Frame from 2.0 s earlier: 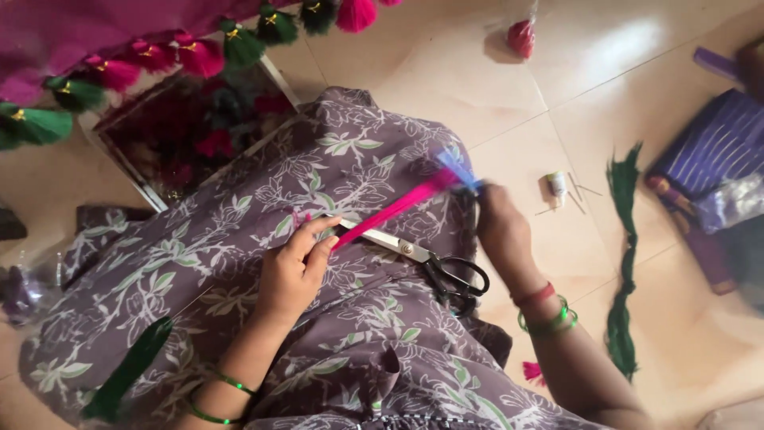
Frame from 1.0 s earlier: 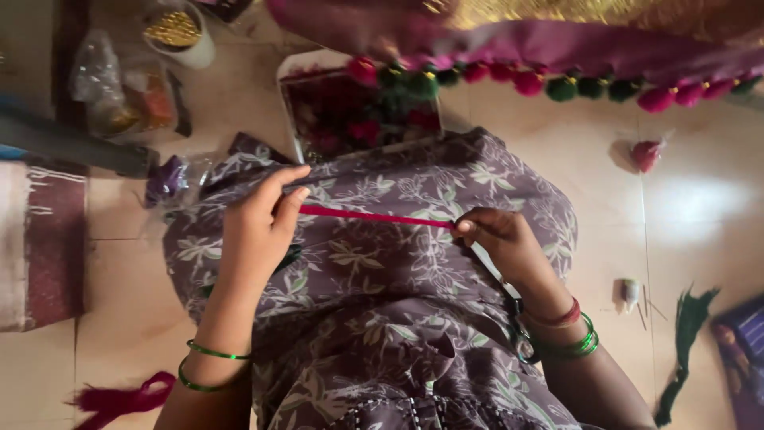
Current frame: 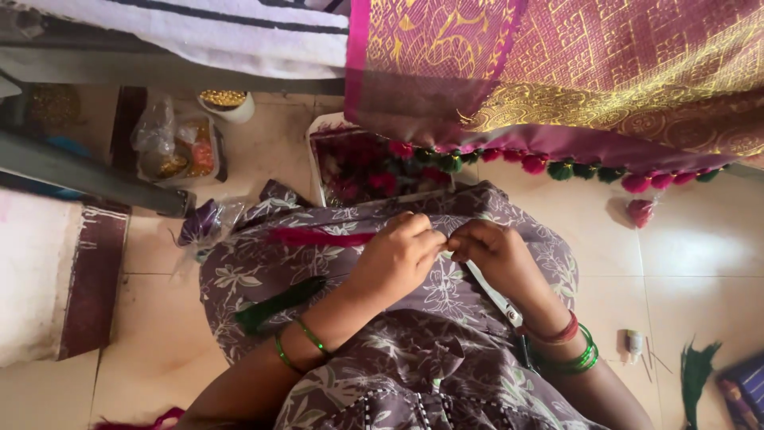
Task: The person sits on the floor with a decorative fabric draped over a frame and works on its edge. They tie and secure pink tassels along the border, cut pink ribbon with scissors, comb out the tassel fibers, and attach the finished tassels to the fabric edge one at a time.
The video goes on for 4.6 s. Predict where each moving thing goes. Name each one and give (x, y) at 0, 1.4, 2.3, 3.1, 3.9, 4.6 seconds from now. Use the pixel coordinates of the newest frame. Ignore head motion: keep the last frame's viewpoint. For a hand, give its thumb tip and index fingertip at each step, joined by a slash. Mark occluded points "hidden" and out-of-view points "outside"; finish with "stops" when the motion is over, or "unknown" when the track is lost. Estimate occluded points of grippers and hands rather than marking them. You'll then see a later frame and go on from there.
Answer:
pink thread bundle: (352, 240) (369, 215) (367, 209) (367, 215) (406, 249) (251, 296)
black-handled scissors: (513, 317) (488, 295) (503, 294) (479, 290) stops
left hand: (441, 246)/(439, 241) (431, 201)/(433, 205) (441, 205)/(439, 196) (445, 203)/(439, 199) (437, 260)/(440, 254) (415, 246)/(418, 237)
right hand: (459, 247)/(454, 243) (504, 328)/(507, 305) (572, 332)/(567, 310) (636, 327)/(649, 332) (491, 210)/(490, 199) (470, 250)/(468, 241)

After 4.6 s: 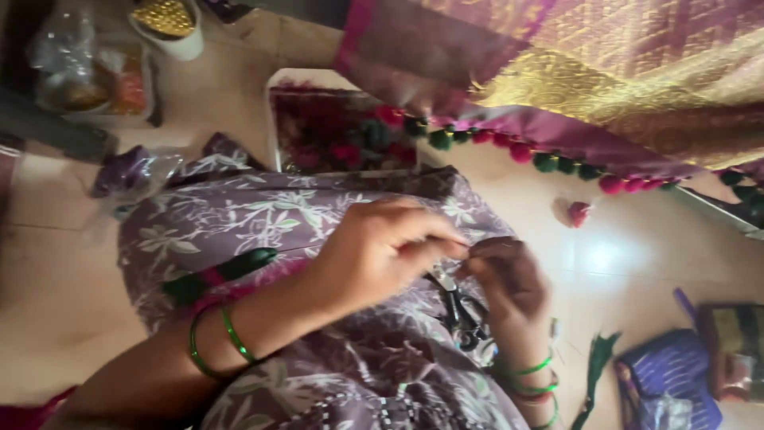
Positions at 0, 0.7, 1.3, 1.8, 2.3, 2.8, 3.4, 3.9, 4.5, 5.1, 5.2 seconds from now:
pink thread bundle: (251, 290) (318, 238) (318, 236) (317, 236) (319, 241) (334, 253) (352, 254) (513, 267) (480, 202) (565, 256) (577, 258)
sewing needle: hidden (447, 259) (444, 261) (443, 264) (444, 292) (455, 266) hidden hidden (546, 230) (684, 238) (718, 241)
left hand: (457, 260)/(465, 251) (444, 258)/(445, 253) (441, 259)/(440, 255) (438, 265)/(440, 260) (440, 279)/(442, 272) (446, 283)/(446, 277) (451, 283)/(455, 273) (479, 299)/(478, 292) (561, 183)/(555, 191) (510, 274)/(507, 269) (493, 279)/(492, 276)
right hand: (488, 262)/(487, 252) (451, 280)/(452, 272) (449, 279)/(444, 270) (447, 284)/(441, 278) (453, 275)/(458, 265) (460, 267)/(455, 266) (473, 269)/(471, 269) (592, 238)/(585, 241) (487, 232)/(493, 215) (736, 218)/(717, 230) outside/(760, 231)

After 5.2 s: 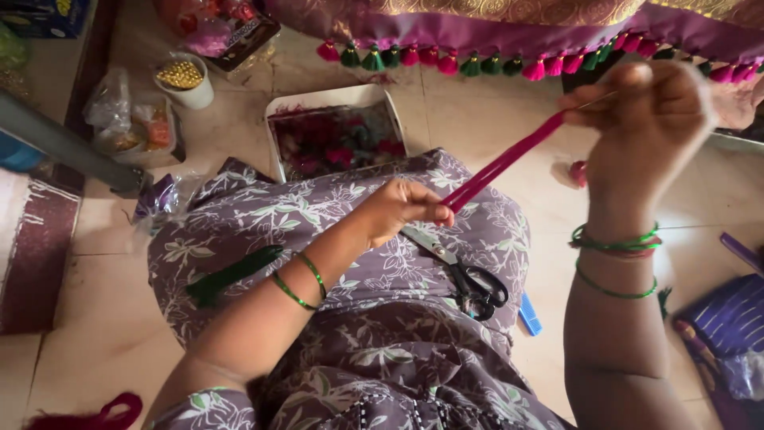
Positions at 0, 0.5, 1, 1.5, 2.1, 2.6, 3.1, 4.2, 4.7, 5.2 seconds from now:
pink thread bundle: (499, 165) (498, 137) (480, 153) (484, 178) (491, 172) (520, 225) (518, 223) (494, 225) (482, 226) (491, 217)
blue plastic comb: (528, 312) (528, 312) (528, 312) (528, 312) (528, 312) (528, 312) (558, 240) (562, 207) (537, 200) (466, 213)
sewing needle: (593, 102) (570, 86) hidden hidden (517, 168) (496, 195) (478, 217) hidden hidden hidden
left hand: (445, 214)/(448, 214) (400, 178)/(398, 157) (491, 147)/(491, 137) (477, 171)/(481, 168) (513, 188)/(511, 176) (498, 194)/(500, 194) (493, 229)/(492, 225) (458, 238)/(456, 242) (443, 234)/(441, 236) (449, 239)/(444, 243)
right hand: (632, 64)/(619, 79) (561, 91)/(572, 78) (508, 133)/(521, 129) (504, 154)/(513, 146) (524, 175)/(535, 167) (547, 252)/(540, 253) (540, 275)/(544, 273) (537, 252)/(536, 246) (529, 244)/(532, 242) (507, 244)/(504, 235)

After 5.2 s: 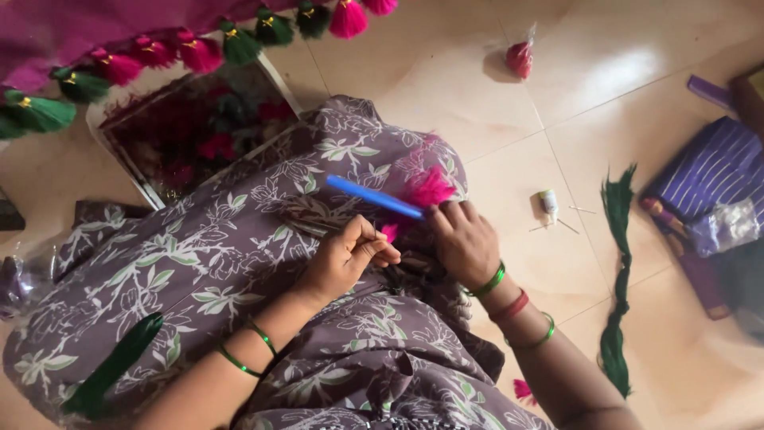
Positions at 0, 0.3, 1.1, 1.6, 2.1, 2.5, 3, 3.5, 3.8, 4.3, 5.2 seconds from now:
pink thread bundle: (420, 198) (408, 206) (417, 196) (408, 206) (419, 197) (389, 211) (344, 202) (263, 186) (292, 208) (220, 218) (217, 238)
blue plastic comb: (392, 203) (423, 162) (385, 207) (465, 142) (396, 205) (471, 192) hidden hidden hidden hidden hidden
sewing needle: hidden hidden hidden hidden hidden hidden hidden hidden hidden (204, 174) (203, 193)
pink and gold saree with tassels: (131, 24) (131, 24) (131, 24) (131, 24) (131, 24) (131, 24) (131, 24) (131, 24) outside outside outside
left hand: (380, 240)/(377, 245) (372, 238)/(371, 242) (370, 241)/(367, 246) (368, 243)/(367, 247) (366, 238)/(365, 241) (344, 212)/(345, 211) (291, 221)/(289, 203) (252, 242)/(248, 238) (63, 178)/(61, 133) (60, 233)/(83, 220) (29, 279)/(37, 248)
right hand: (452, 216)/(445, 207) (460, 214)/(457, 209) (445, 220)/(439, 210) (471, 189)/(470, 187) (454, 216)/(448, 201) (489, 193)/(492, 191) (308, 223)/(288, 212) outside (304, 173)/(292, 172) (219, 189)/(210, 195) (215, 203)/(197, 200)

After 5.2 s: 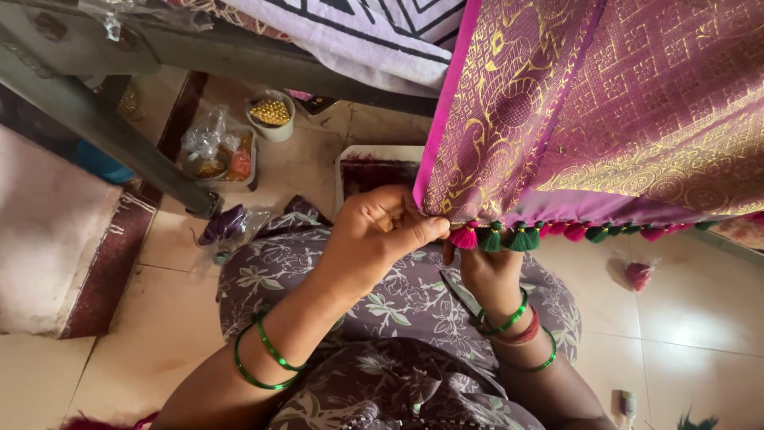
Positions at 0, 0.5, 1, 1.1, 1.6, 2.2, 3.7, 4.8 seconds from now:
pink thread bundle: (448, 253) hidden hidden hidden (433, 252) (444, 226) (469, 192) (515, 228)
sewing needle: (460, 223) hidden hidden hidden hidden hidden (508, 181) hidden
pink and gold saree with tassels: (597, 119) (596, 122) (600, 117) (600, 118) (603, 112) (615, 105) (621, 106) (608, 107)
left hand: (438, 227)/(445, 215) (442, 232)/(446, 219) (457, 199)/(478, 215) (458, 198)/(478, 205) (443, 204)/(454, 236) (449, 201)/(443, 227) (454, 183)/(465, 183) (421, 216)/(433, 203)
right hand: (457, 232)/(458, 226) (463, 232)/(476, 222) (453, 238)/(443, 223) (454, 238)/(444, 222) (451, 229)/(449, 221) (487, 205)/(491, 200) (528, 169)/(533, 167) (719, 206)/(699, 198)

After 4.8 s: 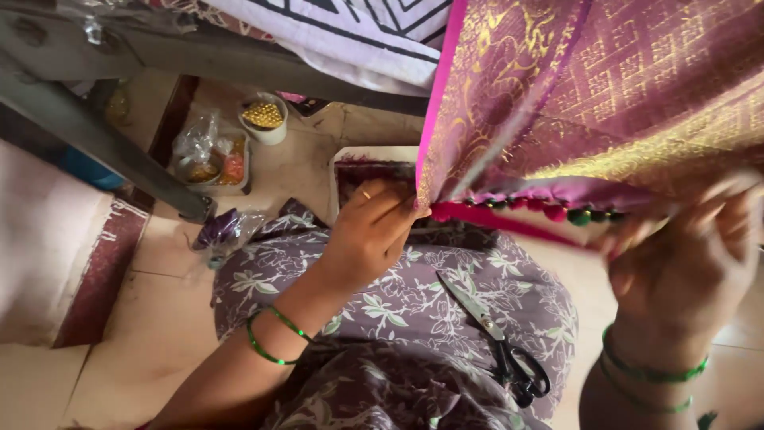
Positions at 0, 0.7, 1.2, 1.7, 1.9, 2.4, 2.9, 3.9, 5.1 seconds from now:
pink thread bundle: (507, 225) (423, 211) (423, 209) (430, 203) (430, 194) (420, 202) (438, 205) (426, 217) (421, 217)
blue plastic comb: hidden hidden hidden hidden hidden (616, 284) (530, 240) (521, 212) (397, 279)
pink and gold saree with tassels: (597, 102) (579, 110) (554, 157) (565, 178) (573, 173) (568, 146) (586, 134) (598, 134) (621, 85)
left hand: (413, 215)/(425, 202) (422, 210)/(434, 217) (441, 183)/(440, 173) (437, 175)/(438, 166) (433, 171)/(429, 172) (436, 174)/(438, 180) (448, 175)/(447, 183) (445, 178)/(438, 184) (441, 199)/(441, 194)
right hand: (708, 197)/(689, 189) (467, 196)/(440, 204) (440, 201)/(432, 203) (584, 324)/(583, 319) (566, 347)/(568, 336) (615, 295)/(629, 289) (487, 251)/(472, 251) (494, 216)/(475, 201) (438, 207)/(425, 202)

